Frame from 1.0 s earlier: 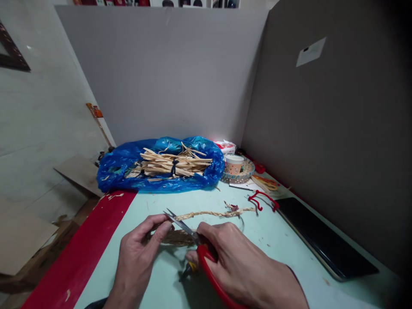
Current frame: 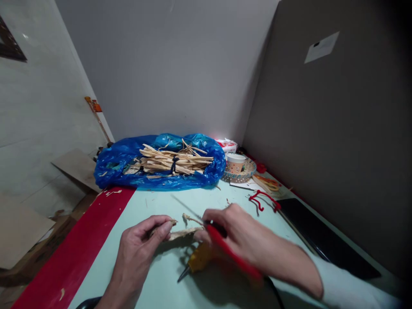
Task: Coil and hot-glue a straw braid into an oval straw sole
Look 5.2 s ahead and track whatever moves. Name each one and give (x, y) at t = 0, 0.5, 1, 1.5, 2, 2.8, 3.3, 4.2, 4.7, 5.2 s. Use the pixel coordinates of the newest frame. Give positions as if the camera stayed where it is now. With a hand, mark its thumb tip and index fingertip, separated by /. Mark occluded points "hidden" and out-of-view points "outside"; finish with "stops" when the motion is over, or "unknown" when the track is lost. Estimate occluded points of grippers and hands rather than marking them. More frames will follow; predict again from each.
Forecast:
oval coiled straw sole: (174, 235) (175, 236) (177, 236) (178, 236) (178, 234) (210, 212) (219, 187) (206, 210) (200, 221) (200, 218)
red-handled scissors: (216, 234) (235, 202) (233, 206) (236, 140) (233, 202) (241, 199) stops
short straw braid offcut: (193, 221) (193, 221) (193, 221) (220, 130) (216, 157) stops
left hand: (172, 221)/(172, 223) (174, 219)/(172, 222) (171, 219)/(170, 220) (173, 220)/(172, 220) (176, 217)/(177, 217) (151, 176)/(146, 178) (189, 208)/(183, 222) (173, 199)/(163, 226) (171, 201)/(171, 197) (169, 203)/(160, 234)
right hand: (203, 229)/(218, 238) (232, 207)/(228, 198) (230, 211)/(228, 203) (231, 142)/(234, 136) (232, 208)/(229, 201) (224, 212)/(223, 216) (232, 193)/(226, 193) (225, 215)/(216, 215) (220, 222)/(213, 222) (216, 228)/(210, 223)

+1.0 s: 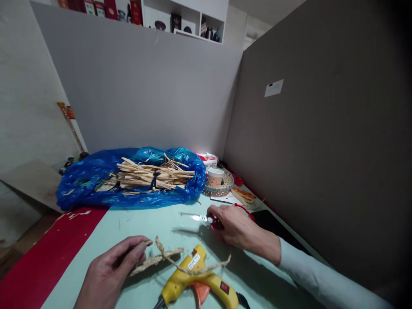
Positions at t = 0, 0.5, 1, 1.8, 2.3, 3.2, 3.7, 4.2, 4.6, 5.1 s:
oval coiled straw sole: (152, 262) (153, 261) (153, 259) (185, 233) (195, 205) (180, 231) (175, 243) (174, 240) (173, 241) (180, 229)
red-handled scissors: (214, 221) (216, 156) (214, 216) (218, 215) stops
short straw braid offcut: (190, 271) (201, 147) (197, 172) stops
left hand: (146, 243)/(146, 243) (149, 243)/(149, 243) (152, 240)/(153, 240) (125, 197)/(120, 199) (167, 228)/(160, 245) (149, 220)/(136, 253) (146, 222)/(147, 218) (144, 226)/(131, 262) (169, 242)/(167, 235) (152, 228)/(148, 252)
right hand: (209, 227)/(208, 218) (211, 158)/(214, 152) (212, 224)/(209, 216) (198, 233)/(199, 236) (206, 211)/(202, 211) (197, 235)/(192, 235) (193, 244)/(188, 242) (189, 250)/(186, 244) (186, 250)/(184, 243) (192, 235)/(188, 235)

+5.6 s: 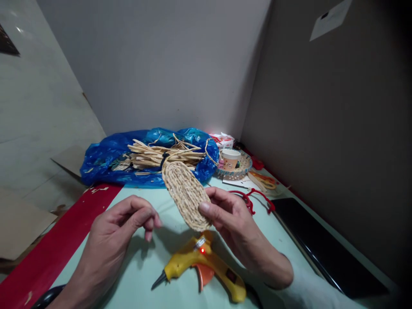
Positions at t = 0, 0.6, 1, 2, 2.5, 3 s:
oval coiled straw sole: (187, 196) (182, 203) (167, 237) hidden hidden (171, 258)
left hand: (156, 207)/(154, 223) (162, 235)/(160, 254) (149, 213)/(154, 203) unknown
right hand: (198, 206)/(198, 207) (189, 218)/(195, 212) (174, 253)/(181, 251) (200, 203)/(205, 214) (191, 207)/(196, 217) (199, 222)/(206, 226)

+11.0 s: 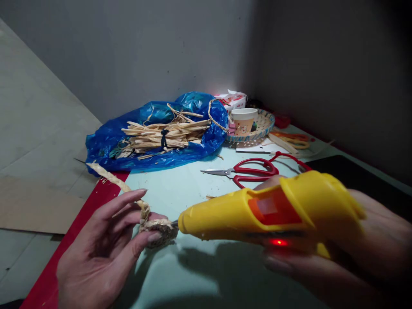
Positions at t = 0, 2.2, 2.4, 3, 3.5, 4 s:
oval coiled straw sole: (160, 233) (162, 241) (165, 241) (156, 239) (133, 245) (127, 272)
left hand: (153, 225)/(137, 195) (166, 225)/(145, 188) (170, 225)/(150, 191) (159, 216)/(138, 181) (130, 207)/(127, 192) (138, 226)/(139, 208)

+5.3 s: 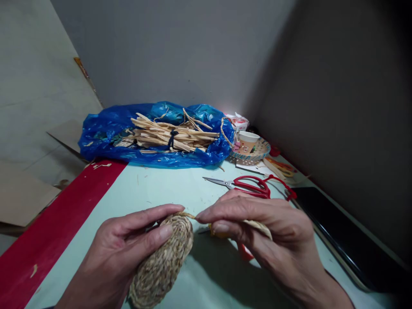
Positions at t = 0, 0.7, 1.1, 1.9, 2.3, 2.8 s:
oval coiled straw sole: (162, 262) (161, 259) (162, 258) (162, 257) (161, 273) (169, 274)
left hand: (181, 225)/(177, 210) (178, 221)/(175, 207) (181, 221)/(176, 207) (176, 217)/(175, 206) (177, 214)/(178, 203) (183, 219)/(185, 216)
right hand: (211, 225)/(202, 221) (207, 237)/(195, 231) (211, 241)/(196, 232) (208, 244)/(183, 235) (203, 236)/(178, 232) (200, 229)/(186, 223)

